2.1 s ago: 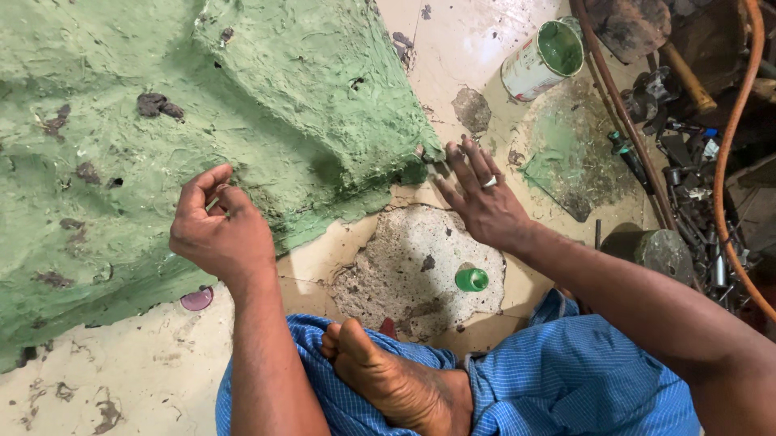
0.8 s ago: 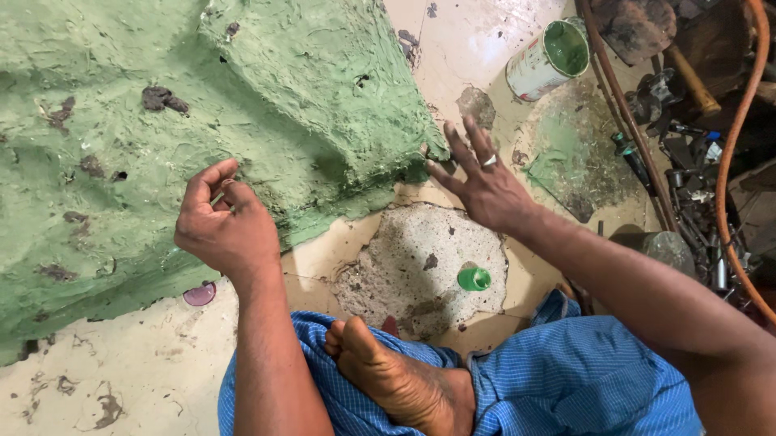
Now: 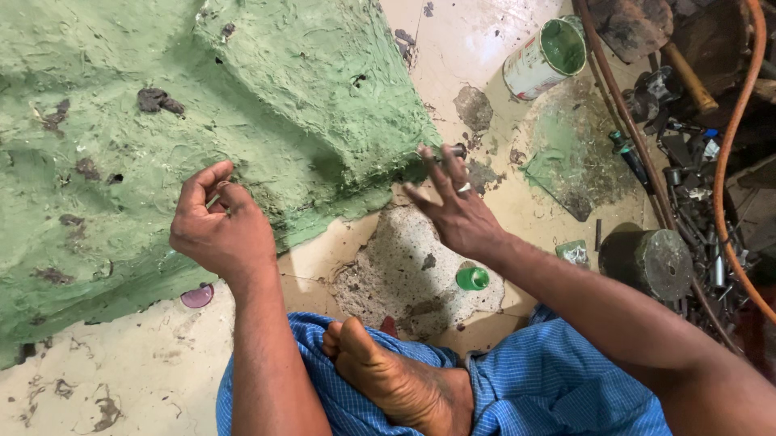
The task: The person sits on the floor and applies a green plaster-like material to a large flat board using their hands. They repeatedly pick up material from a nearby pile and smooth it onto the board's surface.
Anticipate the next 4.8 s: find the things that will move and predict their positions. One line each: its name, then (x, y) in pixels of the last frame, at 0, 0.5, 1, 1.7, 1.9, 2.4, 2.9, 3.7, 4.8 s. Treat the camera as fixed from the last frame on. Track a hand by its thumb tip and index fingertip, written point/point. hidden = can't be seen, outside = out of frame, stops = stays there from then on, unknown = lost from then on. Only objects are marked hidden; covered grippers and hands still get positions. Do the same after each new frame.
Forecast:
left hand: (223, 191)/(226, 166) (224, 190)/(228, 167) (226, 192)/(229, 168) (226, 189)/(226, 166) (225, 185)/(226, 163) (246, 265)/(241, 249) outside (164, 381)/(171, 360) (150, 389)/(152, 372)
right hand: (443, 210)/(408, 184) (430, 206)/(409, 178) (430, 200)/(407, 173) (419, 182)/(414, 140) (410, 210)/(396, 181) (562, 317)/(542, 258) (475, 305)/(456, 251) (300, 330)/(268, 282) (327, 294)/(298, 256)

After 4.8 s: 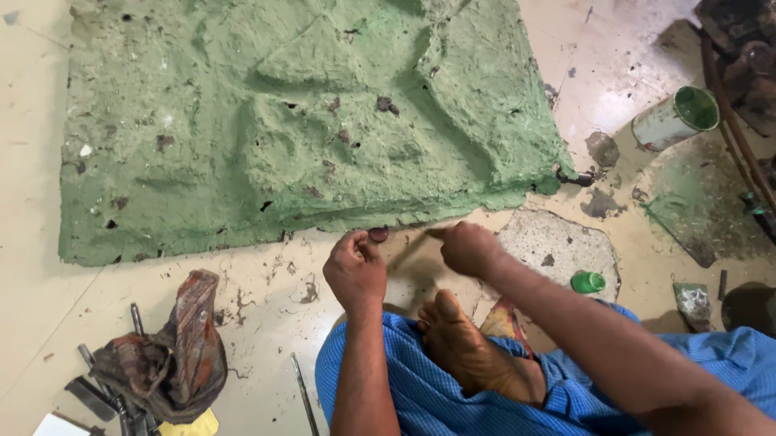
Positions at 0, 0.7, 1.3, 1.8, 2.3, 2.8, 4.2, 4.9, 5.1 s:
flat scraper blade coated in green putty: (681, 230) (681, 230) (681, 230) (687, 210) (679, 201) (690, 203) stops
left hand: (362, 238)/(363, 232) (388, 264)/(391, 228) (369, 269)/(373, 244) unknown
right hand: (450, 238)/(435, 210) (474, 262)/(458, 239) (691, 226)/(706, 214) (685, 217)/(687, 204) (669, 209)/(660, 196) (661, 222)/(654, 202) (465, 217)/(446, 197) (416, 233)/(410, 201) (448, 224)/(436, 196)

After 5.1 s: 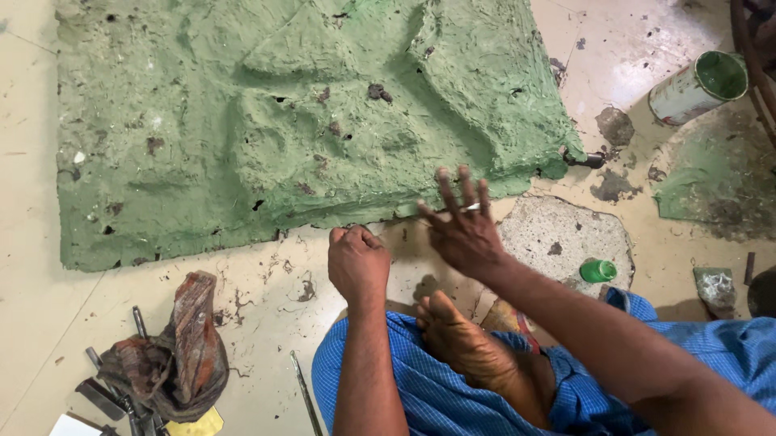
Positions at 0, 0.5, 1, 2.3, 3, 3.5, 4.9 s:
left hand: (365, 238)/(369, 243) (364, 237)/(367, 241) (366, 236)/(368, 241) (365, 240)/(366, 243) (368, 238)/(369, 241) (367, 238)/(369, 242) (350, 235)/(354, 227)
right hand: (431, 232)/(417, 202) (410, 237)/(418, 199) (421, 227)/(424, 191) (450, 227)/(450, 194) (431, 233)/(438, 197) (404, 245)/(406, 206) (383, 235)/(392, 167)

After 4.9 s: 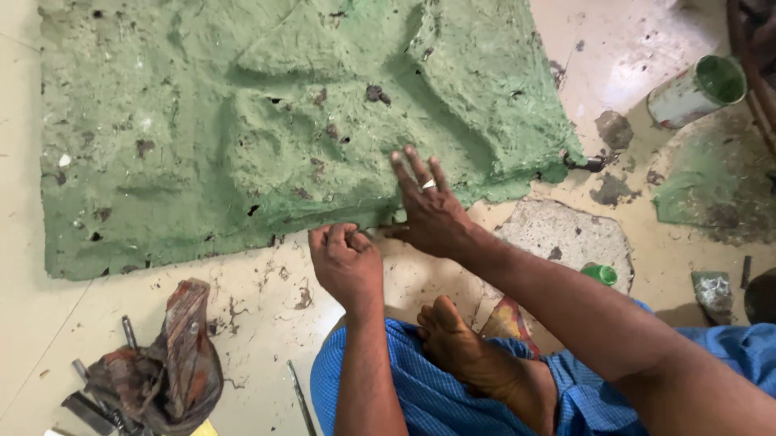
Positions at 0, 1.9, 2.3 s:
flat scraper blade coated in green putty: (691, 207) (749, 204) (748, 217)
right hand: (383, 237)/(393, 168) (771, 242)/(766, 206) (762, 226)/(770, 204)

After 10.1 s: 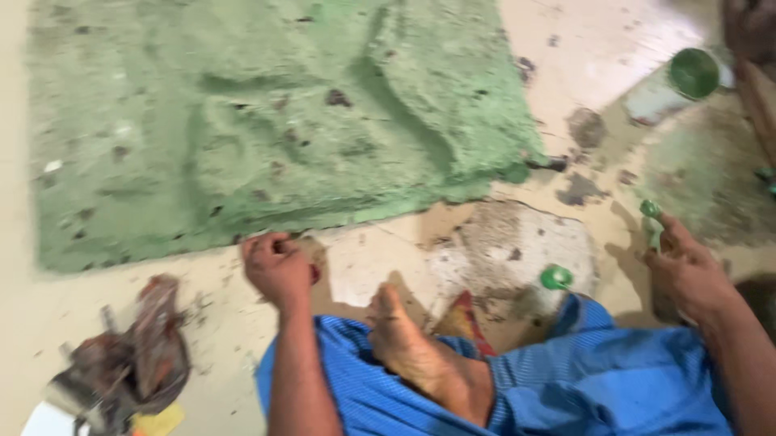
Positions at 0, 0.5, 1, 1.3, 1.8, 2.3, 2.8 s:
left hand: (281, 245)/(283, 239) (260, 239)/(262, 240) (265, 230)/(270, 232) (263, 231)/(275, 228) (253, 235)/(278, 227) (241, 243)/(263, 236) (229, 249)/(247, 242)
right hand: (638, 252)/(648, 215) (380, 232)/(365, 193) (359, 230)/(334, 208) (368, 228)/(347, 219) (337, 250)/(330, 207) (320, 251)/(310, 209) (310, 247)/(287, 213)

